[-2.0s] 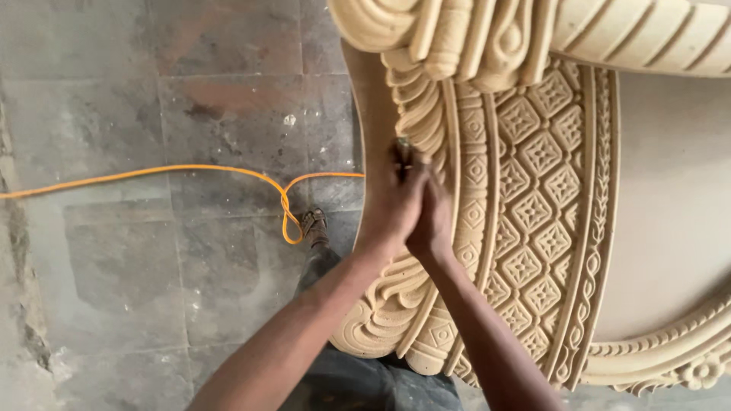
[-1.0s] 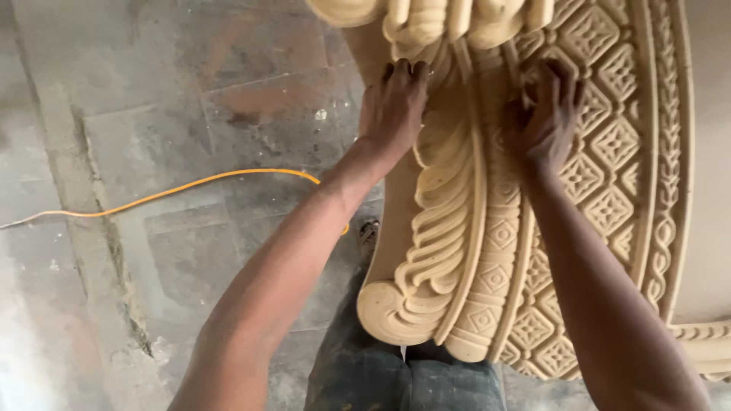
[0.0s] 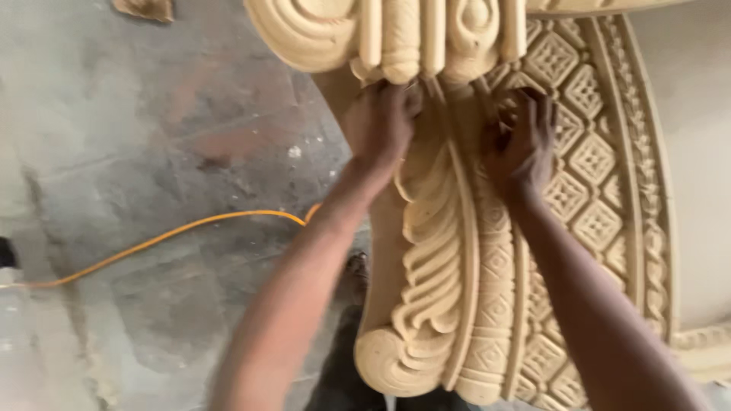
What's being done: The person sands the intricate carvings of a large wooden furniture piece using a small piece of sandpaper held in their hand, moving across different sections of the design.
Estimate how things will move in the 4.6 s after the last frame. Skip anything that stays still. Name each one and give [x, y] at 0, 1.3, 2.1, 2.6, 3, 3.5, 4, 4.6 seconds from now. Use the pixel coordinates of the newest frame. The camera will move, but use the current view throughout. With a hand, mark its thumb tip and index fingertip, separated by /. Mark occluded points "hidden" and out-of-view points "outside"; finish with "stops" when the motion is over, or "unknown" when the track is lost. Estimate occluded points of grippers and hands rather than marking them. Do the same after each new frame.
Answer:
small folded piece of sandpaper: hidden [430, 122] [443, 79] [434, 143] [433, 153] [432, 164] [456, 138] [421, 166]
left hand: [415, 97]/[412, 80] [429, 132]/[417, 119] [440, 113]/[438, 94] [428, 149]/[431, 129] [428, 149]/[444, 130] [430, 160]/[444, 149] [442, 144]/[446, 134] [423, 175]/[418, 156]
right hand: [503, 123]/[512, 97] [517, 119]/[523, 95] [514, 118]/[519, 101] [517, 120]/[529, 93] [517, 119]/[529, 96] [520, 122]/[529, 97] [512, 120]/[521, 108] [511, 124]/[527, 97]

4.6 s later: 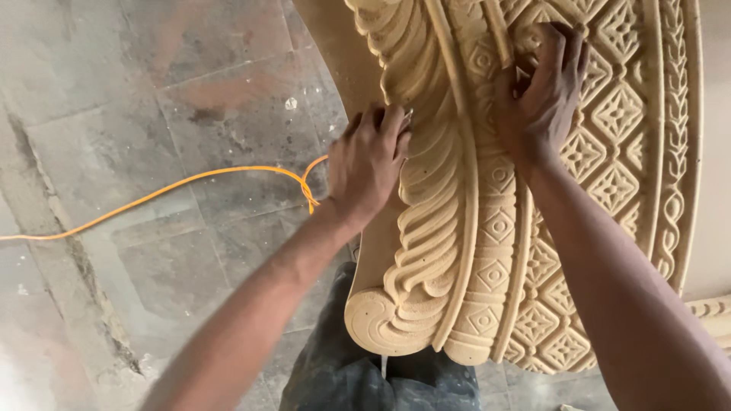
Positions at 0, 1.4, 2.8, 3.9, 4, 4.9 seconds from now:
small folded piece of sandpaper: [408, 116] [449, 76] [424, 95] [422, 159] [426, 154] [435, 148]
left hand: [410, 127]/[405, 104] [428, 96]/[434, 73] [411, 87]/[414, 95] [430, 152]/[419, 160] [426, 154]/[421, 165] [414, 165]/[397, 150]
right hand: [513, 66]/[534, 31] [520, 58]/[537, 27] [523, 63]/[541, 34] [454, 189]/[447, 146] [453, 176]/[445, 150] [489, 122]/[458, 130]

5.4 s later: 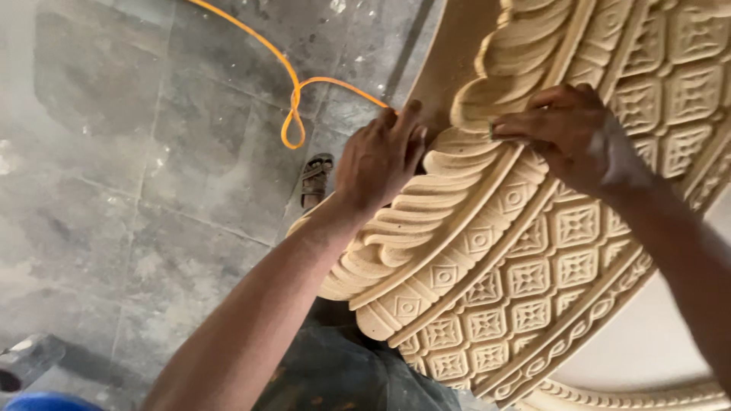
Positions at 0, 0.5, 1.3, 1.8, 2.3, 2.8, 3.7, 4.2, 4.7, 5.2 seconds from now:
small folded piece of sandpaper: [493, 130] [460, 117] [436, 163] [442, 147] [488, 153] [443, 150] [439, 143] [456, 155] [464, 166] [436, 166]
left hand: [418, 134]/[412, 112] [419, 130]/[413, 108] [424, 141]/[416, 115] [413, 143]/[411, 114] [402, 132]/[399, 112] [407, 130]/[406, 104] [412, 128]/[407, 97] [409, 127]/[407, 106] [415, 124]/[410, 94] [415, 126]/[410, 99]
right hand: [511, 134]/[493, 130] [535, 105]/[510, 111] [466, 169]/[447, 151] [489, 140]/[475, 138] [477, 164]/[477, 157] [474, 140]/[454, 136] [496, 123]/[475, 122] [479, 153]/[459, 154] [464, 166]/[467, 162] [468, 155]/[451, 161]

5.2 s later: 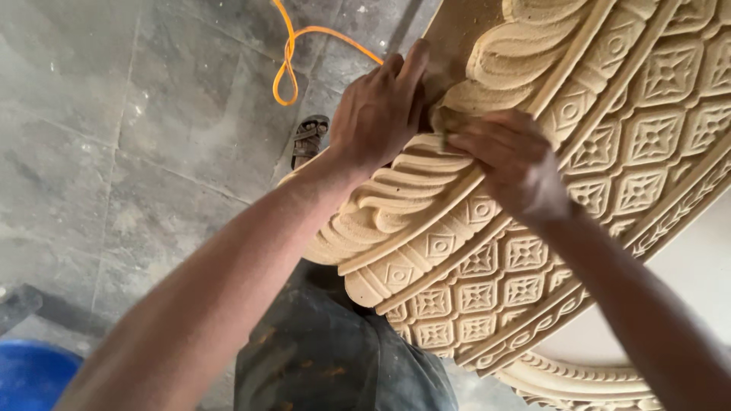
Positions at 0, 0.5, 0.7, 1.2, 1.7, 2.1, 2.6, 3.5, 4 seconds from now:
small folded piece of sandpaper: [444, 139] [475, 146] [461, 153] [475, 138] [448, 163] [421, 168] [461, 168] [431, 158] [469, 154]
left hand: [425, 91]/[422, 57] [427, 88]/[425, 53] [419, 92]/[425, 50] [414, 86]/[415, 58] [426, 98]/[422, 53] [416, 90]/[417, 50] [423, 93]/[419, 60] [421, 77]/[424, 58] [445, 158]/[447, 129]
right hand: [482, 129]/[461, 134] [479, 146]/[476, 144] [468, 144]/[456, 144] [527, 139]/[511, 134] [477, 151]/[453, 142] [471, 173]/[467, 161] [469, 162]/[461, 157] [447, 150]/[437, 152] [471, 171]/[480, 156]

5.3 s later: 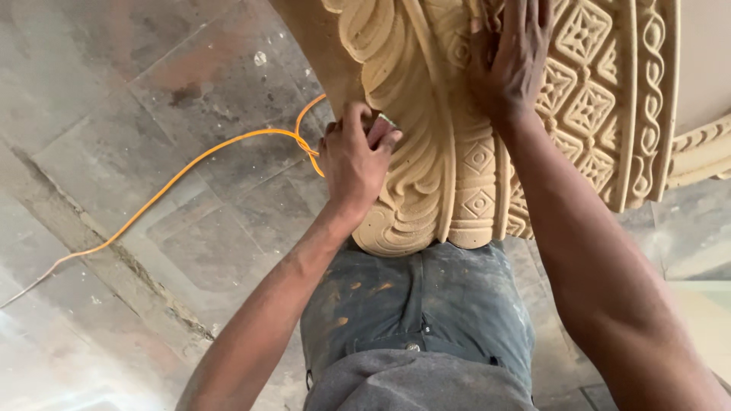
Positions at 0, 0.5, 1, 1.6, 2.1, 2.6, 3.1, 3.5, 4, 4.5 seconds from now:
small folded piece of sandpaper: [382, 128] [410, 79] [399, 94] [411, 78] [425, 41] [416, 56] [389, 113] [390, 116] [405, 83] [417, 71]
left hand: [400, 134]/[372, 107] [404, 97]/[399, 82] [396, 100]/[397, 79] [391, 90]/[397, 79] [400, 67]/[411, 48] [399, 74]/[399, 56] [390, 125]/[383, 118] [388, 131]/[385, 112] [400, 98]/[397, 88] [401, 88]/[405, 80]

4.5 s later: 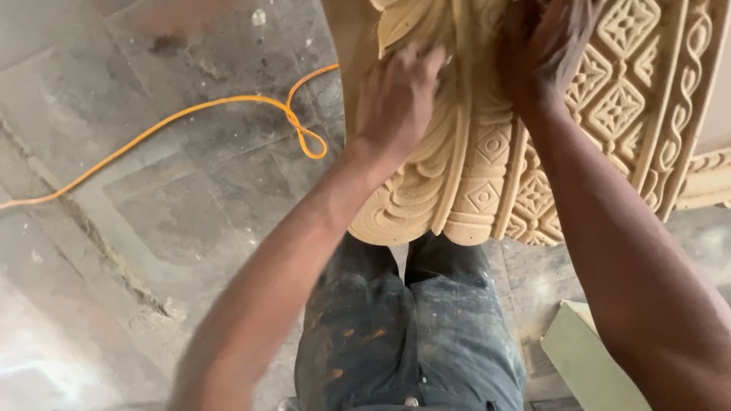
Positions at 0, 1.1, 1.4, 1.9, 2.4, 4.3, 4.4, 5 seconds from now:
small folded piece of sandpaper: [445, 62] [428, 116] [419, 122] [418, 114] [411, 132] [410, 141] [421, 124] [405, 140]
left hand: [425, 77]/[431, 69] [411, 125]/[421, 114] [403, 140]/[414, 121] [406, 125]/[408, 117] [414, 130]/[414, 118] [415, 138]/[416, 128] [427, 125]/[426, 113] [393, 141]/[401, 130]
right hand: outside [522, 15]/[534, 4] [519, 18]/[535, 11] [520, 15]/[530, 23] [525, 20]/[542, 0] [531, 5]/[539, 11] [529, 10]/[537, 14] outside/[535, 0]

